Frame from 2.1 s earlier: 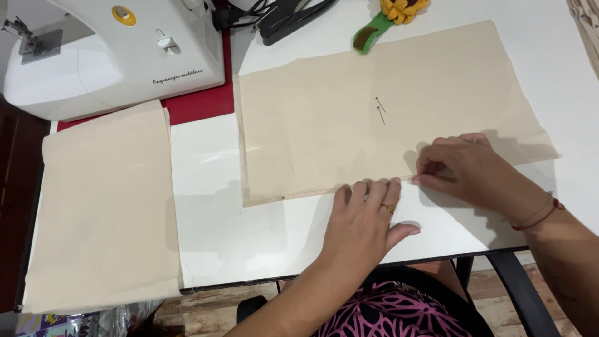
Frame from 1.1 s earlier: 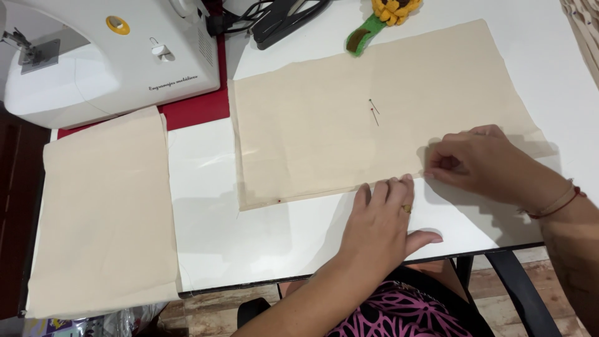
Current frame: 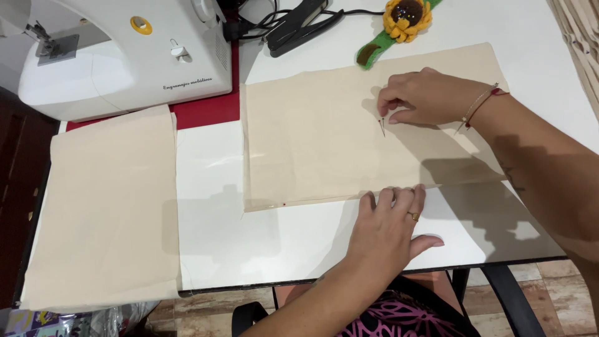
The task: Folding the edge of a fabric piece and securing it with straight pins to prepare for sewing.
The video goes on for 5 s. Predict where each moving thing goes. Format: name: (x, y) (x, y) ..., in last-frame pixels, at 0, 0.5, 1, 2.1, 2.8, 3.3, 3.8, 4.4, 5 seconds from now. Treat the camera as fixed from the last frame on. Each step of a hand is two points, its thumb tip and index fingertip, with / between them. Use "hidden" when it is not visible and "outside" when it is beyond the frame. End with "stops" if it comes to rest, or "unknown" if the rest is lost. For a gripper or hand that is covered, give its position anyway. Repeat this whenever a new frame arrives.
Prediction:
dark-headed straight pin: (385, 116) (402, 127) (421, 187) (408, 185) (402, 186) (403, 185) (402, 184) (404, 190) (358, 205)
left hand: (441, 243)/(416, 184) (442, 241)/(416, 183) (441, 238)/(413, 190) (410, 239)/(391, 192) (419, 247)/(395, 210) (421, 252)/(386, 234) (420, 251)/(387, 234) (404, 245)/(385, 216) (335, 202)/(309, 168)
right hand: (390, 120)/(387, 117) (411, 122)/(417, 129) (433, 187)/(426, 182) (435, 188)/(419, 186) (418, 183)/(415, 186) (421, 180)/(415, 182) (418, 179)/(414, 182) (417, 193)/(416, 188) (423, 205)/(414, 194)

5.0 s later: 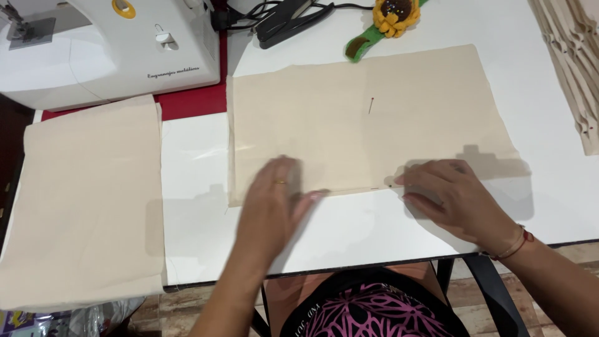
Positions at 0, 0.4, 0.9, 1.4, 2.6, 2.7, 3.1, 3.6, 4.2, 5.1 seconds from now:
beige rectangular fabric piece: (367, 126) (331, 135) stops
left hand: (323, 196)/(298, 162) (278, 198)/(248, 165) (393, 242)/(373, 200) (404, 237)/(378, 191) (431, 240)/(408, 190) (436, 243)/(406, 190) (444, 239)/(423, 187) (454, 246)/(425, 186) (472, 247)/(442, 185) (492, 241)/(463, 182)
right hand: (410, 199)/(400, 188) (385, 197)/(385, 194) (392, 195)/(396, 194) (392, 197)/(406, 194) (430, 196)/(438, 193) (438, 195)/(437, 191) (442, 196)/(452, 190) (457, 192)/(457, 188) (474, 193)/(466, 187) (479, 184)/(485, 184)

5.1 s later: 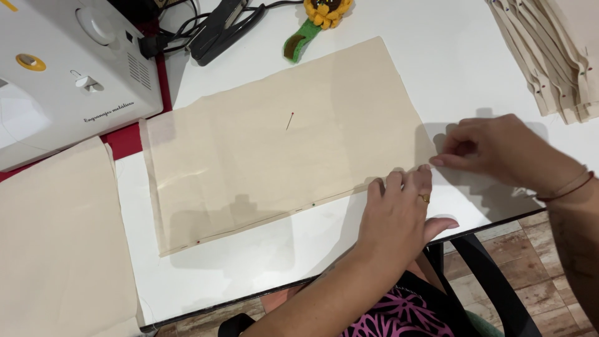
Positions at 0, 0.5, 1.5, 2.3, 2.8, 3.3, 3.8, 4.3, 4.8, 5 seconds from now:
red-headed straight pin: (289, 121) (289, 121) (425, 131) (430, 161) (422, 165) (418, 166) (409, 164) (406, 163) (401, 164) (399, 165)
left hand: (457, 224)/(420, 167) (451, 224)/(419, 194) (450, 216)/(421, 179) (437, 224)/(413, 181) (435, 225)/(412, 179) (431, 225)/(412, 180) (427, 224)/(409, 180) (423, 223)/(405, 187) (421, 226)/(409, 186) (422, 225)/(411, 187)
right hand: (438, 166)/(446, 164) (329, 125)/(325, 119) (440, 137)/(429, 130) (441, 174)/(433, 158) (446, 175)/(427, 159) (447, 171)/(425, 161) (437, 166)/(417, 158) (422, 158)/(416, 156) (414, 161)/(406, 162) (415, 164)/(406, 162)

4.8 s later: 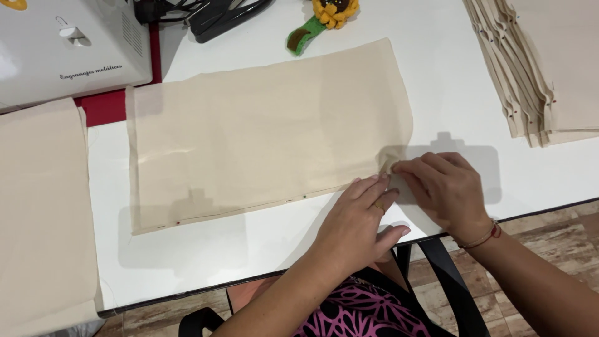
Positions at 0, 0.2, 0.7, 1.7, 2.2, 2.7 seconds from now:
red-headed straight pin: (389, 171) (387, 171) (400, 178) (405, 179) (410, 178) (410, 178)
left hand: (404, 230)/(396, 192) (405, 230)/(398, 193) (403, 227)/(392, 199) (406, 229)/(394, 205) (419, 238)/(409, 214) (422, 255)/(413, 245)
right hand: (402, 169)/(394, 169) (402, 172)/(394, 170) (427, 195)/(411, 175) (431, 199)/(416, 178) (436, 142)/(425, 123) (368, 87)/(353, 77)

